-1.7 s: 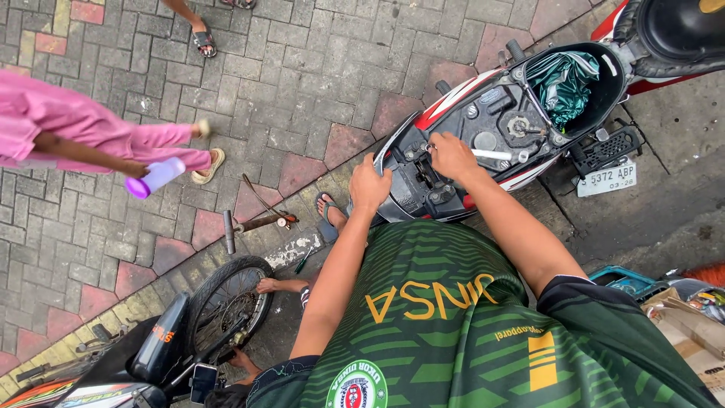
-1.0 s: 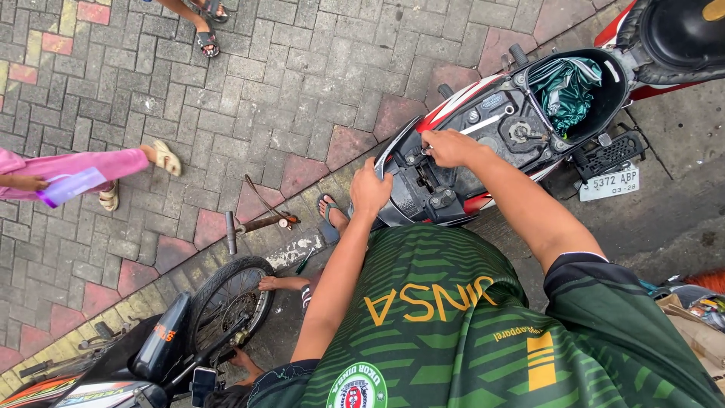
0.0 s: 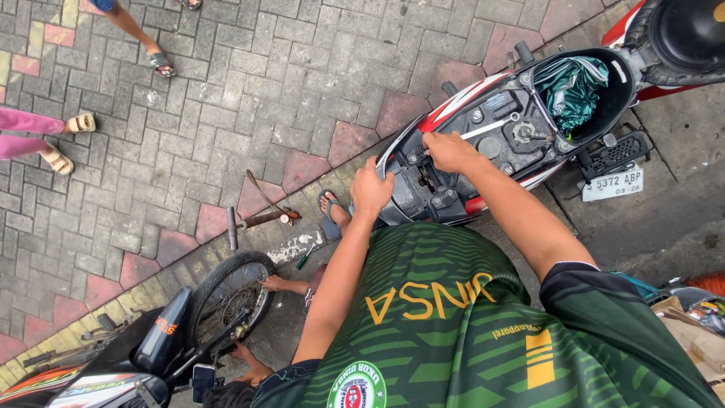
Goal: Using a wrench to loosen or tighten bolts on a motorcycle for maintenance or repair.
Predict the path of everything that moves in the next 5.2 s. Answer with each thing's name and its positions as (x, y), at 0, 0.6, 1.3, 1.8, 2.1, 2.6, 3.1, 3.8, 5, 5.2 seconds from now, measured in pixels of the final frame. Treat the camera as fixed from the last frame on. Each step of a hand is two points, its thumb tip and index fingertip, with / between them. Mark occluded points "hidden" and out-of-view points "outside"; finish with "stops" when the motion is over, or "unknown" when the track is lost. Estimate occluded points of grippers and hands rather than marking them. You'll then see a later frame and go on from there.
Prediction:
silver ring wrench: (471, 134) (465, 133) (461, 161) (463, 156) (457, 132) (457, 141) (456, 182) (461, 135) (469, 166) (472, 180)
right hand: (426, 153)/(428, 148) (422, 157)/(421, 154) (415, 164)/(419, 157) (417, 154)/(423, 152) (416, 157)/(417, 154) (414, 160)/(415, 155) (415, 156)/(424, 150) (415, 156)/(416, 154) (426, 146)/(429, 142) (428, 150)/(431, 148)

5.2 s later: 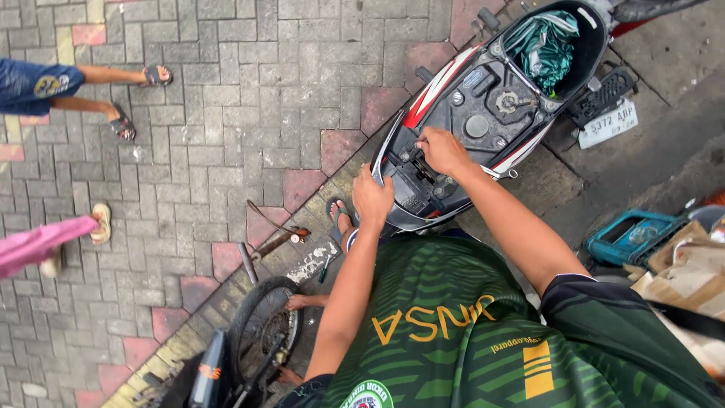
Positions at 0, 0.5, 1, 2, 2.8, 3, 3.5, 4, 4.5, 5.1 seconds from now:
silver ring wrench: (469, 163) (433, 236) (396, 254) (449, 174) (418, 198) (425, 195) (416, 197) (447, 189) (442, 185) (447, 174)
left hand: (385, 179)/(369, 165) (389, 183)/(397, 176) (389, 184)/(386, 181) (402, 156)/(418, 136) (400, 149)/(421, 137) stops
right hand: (419, 144)/(421, 141) (442, 182)/(445, 178) (396, 255)/(393, 245) (432, 168)/(437, 172) (416, 180)/(410, 194) (421, 177)/(418, 189) (414, 176)/(405, 190) (445, 183)/(440, 187) (429, 169)/(428, 179) (424, 164)/(432, 172)

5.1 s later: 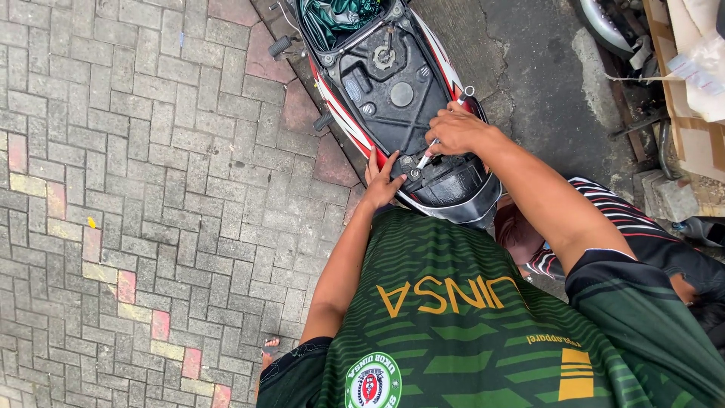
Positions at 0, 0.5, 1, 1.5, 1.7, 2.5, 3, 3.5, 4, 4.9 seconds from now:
silver ring wrench: (442, 134) (439, 130) (444, 136) (461, 183) (460, 184) (467, 170) (452, 135) (434, 130) (412, 129) (444, 137)
right hand: (427, 155)/(435, 147) (424, 155)/(434, 148) (427, 153)/(436, 148) (438, 178)/(448, 185) (435, 180)/(443, 188) (445, 167)/(453, 174) (429, 155)/(444, 150) (419, 157)/(428, 145) (407, 162)/(409, 146) (422, 161)/(428, 151)

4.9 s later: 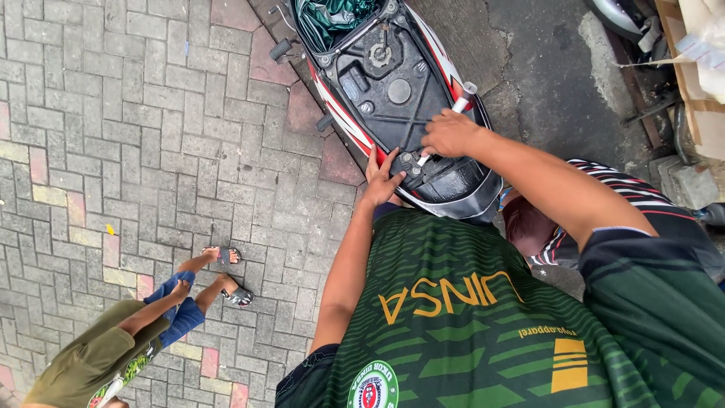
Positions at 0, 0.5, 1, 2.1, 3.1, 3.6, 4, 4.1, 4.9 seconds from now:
silver ring wrench: (444, 130) (461, 177) (464, 174) (425, 124) (464, 173) (467, 162) (449, 131) (443, 126) (411, 125)
right hand: (423, 155)/(429, 145) (433, 168)/(446, 176) (437, 169)/(448, 176) (416, 163)/(422, 144) (427, 169)/(441, 174) (432, 161)/(446, 169) (421, 158)/(440, 149) (418, 159)/(435, 148) (411, 167)/(418, 145)

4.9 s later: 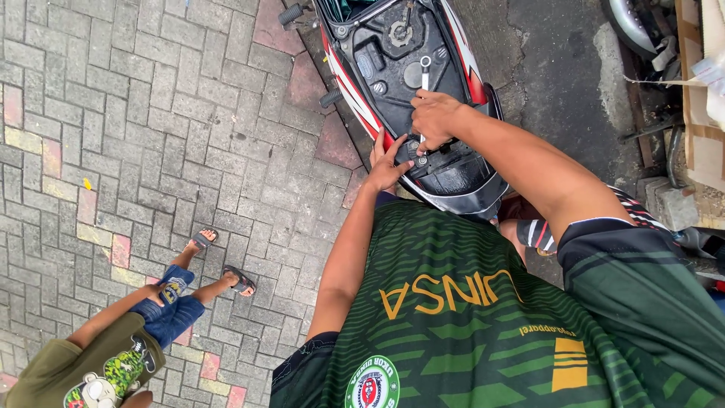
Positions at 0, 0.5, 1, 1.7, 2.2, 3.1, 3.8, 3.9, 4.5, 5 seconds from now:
silver ring wrench: (424, 111) (472, 154) (471, 163) (449, 115) (422, 110) (475, 135) (410, 113) (409, 114) (459, 123) (472, 166)
right hand: (418, 155)/(428, 134) (429, 156)/(444, 160) (429, 156)/(441, 165) (423, 156)/(437, 142) (418, 160)/(423, 143) (432, 146)/(440, 150) (418, 163)/(420, 152) (419, 162)/(419, 153) (420, 162)/(433, 158) (421, 159)/(431, 163)

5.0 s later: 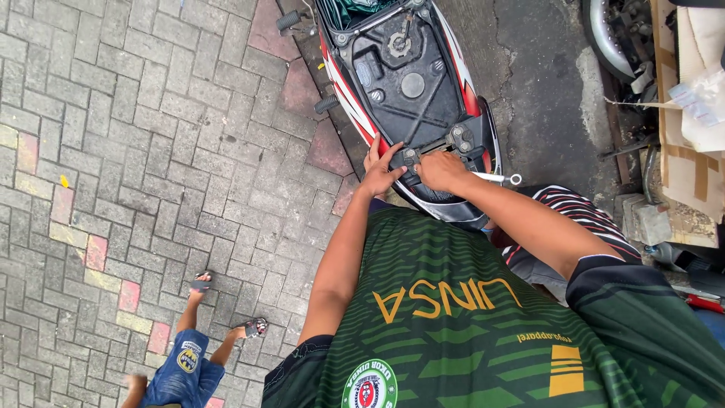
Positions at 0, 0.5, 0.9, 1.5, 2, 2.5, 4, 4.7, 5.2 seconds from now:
silver ring wrench: (467, 175) (440, 120) (411, 121) (463, 144) (466, 158) (431, 119) (456, 126) (409, 125) (466, 155)
right hand: (417, 167)/(427, 170) (417, 165)/(424, 159) (417, 165)/(418, 161) (419, 168)/(429, 168) (416, 163)/(430, 167) (413, 164)/(418, 157) (424, 159)/(429, 158) (412, 168)/(414, 162) (418, 167)/(424, 168)

